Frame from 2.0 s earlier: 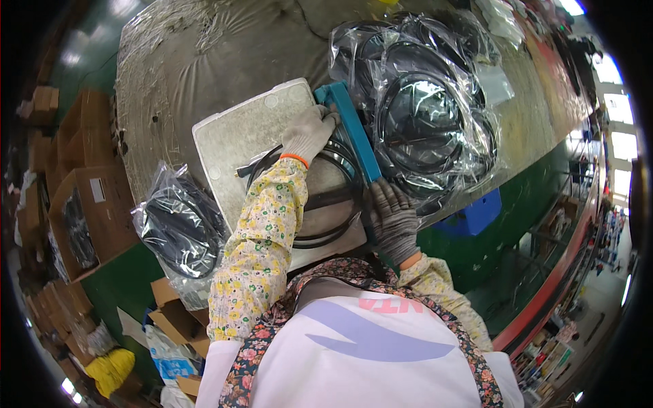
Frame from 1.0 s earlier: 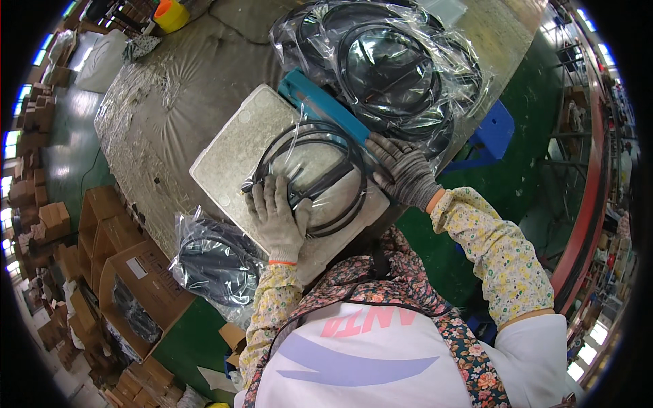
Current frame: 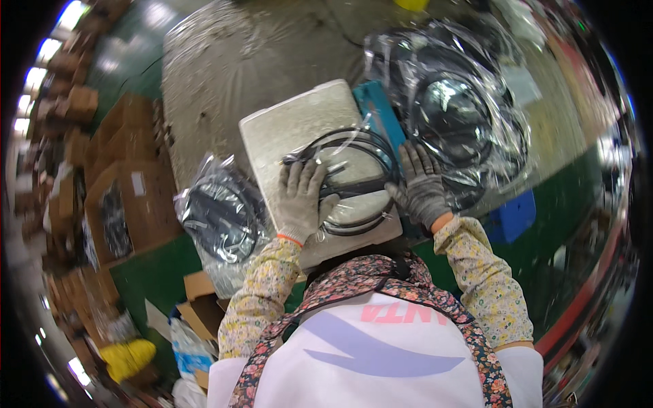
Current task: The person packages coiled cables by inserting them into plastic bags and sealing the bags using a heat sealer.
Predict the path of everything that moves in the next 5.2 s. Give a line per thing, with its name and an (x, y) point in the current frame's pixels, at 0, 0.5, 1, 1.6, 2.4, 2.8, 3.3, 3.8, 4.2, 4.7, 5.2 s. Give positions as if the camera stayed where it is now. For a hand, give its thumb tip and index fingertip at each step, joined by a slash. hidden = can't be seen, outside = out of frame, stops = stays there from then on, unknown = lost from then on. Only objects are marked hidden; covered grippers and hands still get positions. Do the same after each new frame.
bagged coiled black cable: (345, 182) (356, 179) (196, 235) (217, 213) (227, 209) (230, 211) (219, 214) stops
bagged coiled black cable: (452, 117) (452, 117) (452, 117) (452, 117) (452, 117) (452, 117) (462, 123) (513, 115) (404, 213) (279, 262) (352, 194)
teal heat sealer: (384, 124) (407, 157) stops
left hand: (335, 196)/(322, 165) (344, 250)/(326, 237) (168, 270)/(184, 241) (216, 212)/(196, 197) (221, 212)/(203, 195) (210, 209)/(194, 196) (251, 248)/(226, 240) (239, 242)/(220, 232) (291, 201)/(288, 174) (209, 221)/(216, 207) (382, 125)/(375, 128)
right hand: (389, 189)/(401, 147) (349, 155)/(335, 128) (235, 211)/(226, 213) (247, 232)/(231, 198) (235, 240)/(225, 202) (366, 260)/(364, 255) (485, 173)/(492, 155) (518, 138)/(513, 131) (504, 51)/(487, 42) (402, 291)/(418, 285) (432, 225)/(426, 222)

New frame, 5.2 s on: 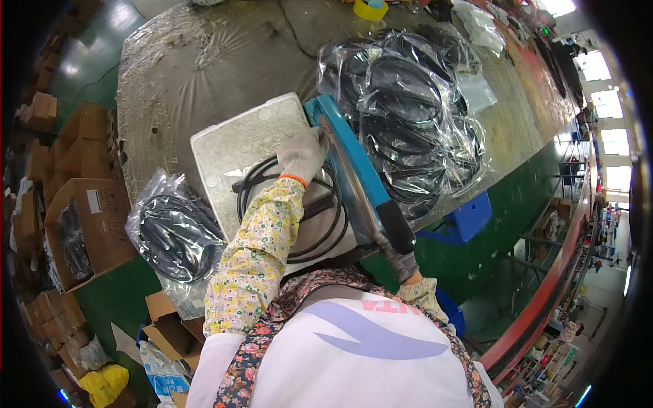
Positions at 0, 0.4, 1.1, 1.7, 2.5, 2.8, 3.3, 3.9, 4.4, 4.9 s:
bagged coiled black cable: (301, 209) (304, 207) (296, 204) (297, 199) (272, 216) (185, 191) (185, 224) (189, 229) (182, 224) (172, 235)
teal heat sealer: (352, 163) (344, 152) (337, 157) (339, 151) (350, 168) stops
left hand: (330, 137)/(323, 140) (324, 129)/(316, 129) (290, 230)/(277, 201) (280, 192)/(263, 160) (255, 214)/(239, 192) (147, 265)/(135, 238) (170, 269)/(165, 253) (174, 243)/(153, 229) (172, 236)/(153, 222) (238, 246)/(206, 233)
right hand: (384, 231)/(378, 228) (366, 228)/(372, 187) (353, 226)/(364, 194) (363, 214)/(367, 187) (392, 254)/(418, 246) (234, 195)/(229, 171) (231, 211)/(219, 206) (179, 248)/(163, 230) (176, 241)/(164, 227) (435, 192)/(428, 191)

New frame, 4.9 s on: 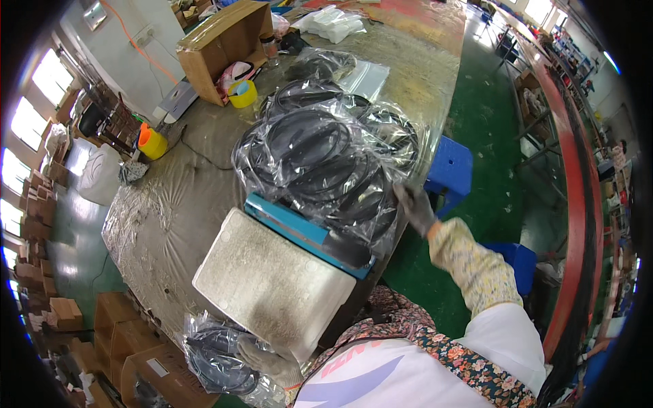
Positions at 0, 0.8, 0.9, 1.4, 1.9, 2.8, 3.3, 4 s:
bagged coiled black cable: (306, 148) (305, 137) (302, 135) (265, 302) (277, 338) (302, 275) (290, 279) (284, 284)
teal heat sealer: (306, 237) (306, 237) (306, 237) (306, 237) (306, 237) (290, 220) stops
left hand: (271, 339)/(242, 342) (289, 323)/(266, 318) (280, 327)/(258, 322) (252, 311)/(222, 296) (210, 348)/(212, 337) (277, 216)/(274, 223) (287, 277)/(257, 266) (307, 291)/(269, 280)
right hand: (393, 192)/(389, 195) (351, 121)/(347, 126) (325, 104)/(318, 104) (290, 281)/(290, 251) (368, 327)/(369, 314) (348, 266)/(326, 239) (346, 259)/(331, 233) (344, 264)/(325, 231)

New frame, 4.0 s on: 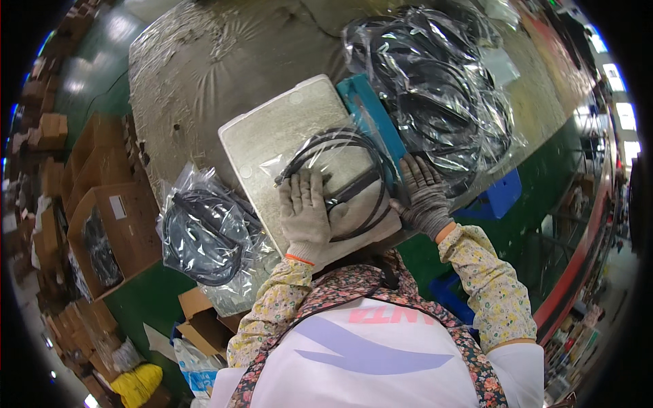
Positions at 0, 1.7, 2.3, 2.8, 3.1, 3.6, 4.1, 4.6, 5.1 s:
bagged coiled black cable: (335, 186) (215, 236) (210, 228) (210, 218) (205, 222) (202, 234) stops
bagged coiled black cable: (437, 107) (437, 107) (437, 107) (437, 107) (437, 107) (451, 107) (494, 130) (308, 271) (333, 206)
teal heat sealer: (377, 128) (397, 150) stops
left hand: (346, 205)/(314, 171) (217, 269)/(192, 266) (215, 237)/(191, 223) (205, 231)/(183, 216) (239, 242)/(212, 228) (338, 236)/(310, 215) (330, 218)/(299, 195) (229, 233)/(240, 226) (367, 133)/(360, 126)
right hand: (396, 202)/(403, 160) (248, 202)/(234, 204) (233, 251)/(208, 222) (219, 249)/(196, 220) (335, 264)/(329, 254) (475, 148)/(471, 139) (507, 43)/(501, 33) (438, 263)/(458, 247) (400, 232)/(404, 229)

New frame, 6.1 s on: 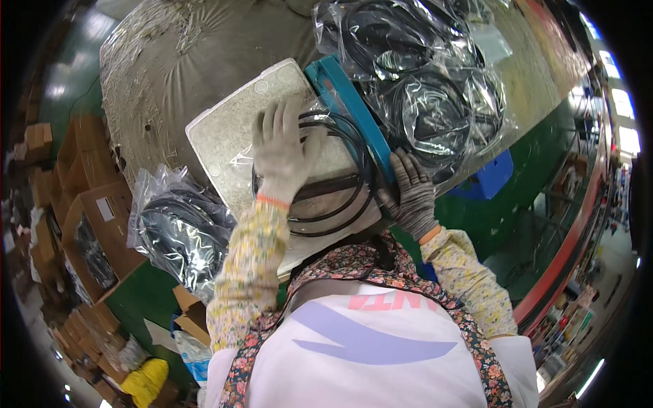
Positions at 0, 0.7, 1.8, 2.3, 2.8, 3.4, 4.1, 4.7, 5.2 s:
bagged coiled black cable: (316, 175) (305, 180) (302, 187) (164, 257) (171, 252) (182, 225) (177, 231) (177, 238) (177, 238)
bagged coiled black cable: (485, 107) (485, 107) (485, 107) (485, 107) (485, 107) (485, 107) (485, 107) (457, 101) (510, 106)
teal heat sealer: (354, 117) (346, 116) (369, 140) stops
left hand: (326, 134)/(303, 102) (319, 195)/(296, 158) (290, 153)/(271, 139) (145, 304)/(133, 293) (178, 249)/(155, 236) (175, 227)/(150, 216) (212, 245)/(184, 232) (291, 235)/(256, 226) (285, 236)/(267, 226)
right hand: (384, 192)/(396, 155) (382, 190)/(395, 154) (420, 209)/(432, 187) (218, 203)/(198, 189) (195, 235)/(171, 220) (179, 230)/(163, 215) (437, 202)/(432, 196) (493, 129)/(490, 125) (548, 90)/(544, 75)

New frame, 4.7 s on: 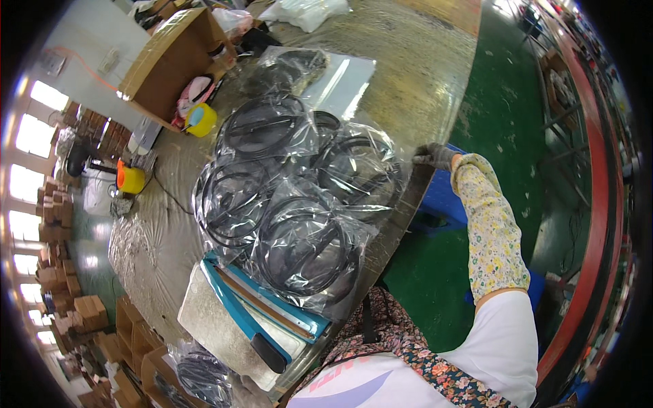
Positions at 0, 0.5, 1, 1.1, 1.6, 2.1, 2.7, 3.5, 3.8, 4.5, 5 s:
bagged coiled black cable: (359, 171) (352, 174) (235, 332) (230, 351) (226, 389) (278, 322) (274, 319) (255, 328) (257, 329) (273, 308) (236, 370)
teal heat sealer: (260, 308) (260, 308) (260, 308) (260, 308) (260, 308) (260, 308) (254, 279) (248, 284) (248, 286) (250, 293) (218, 368)
left hand: (246, 370)/(231, 367) (248, 370)/(236, 366) (201, 389)/(183, 364) (205, 379)/(194, 364) (169, 381)/(171, 371) (245, 270)/(250, 272) (232, 272)/(231, 267) (261, 343)/(235, 331) (262, 343)/(237, 331) (232, 301)/(224, 292) (216, 387)/(206, 379)
right hand: (414, 163)/(412, 159) (326, 148)/(307, 137) (231, 325)/(212, 309) (248, 359)/(231, 354) outside (353, 296)/(344, 292) (305, 321)/(286, 297) (300, 323)/(286, 298) (301, 322)/(285, 299) (300, 317)/(288, 292) (272, 380)/(252, 381)

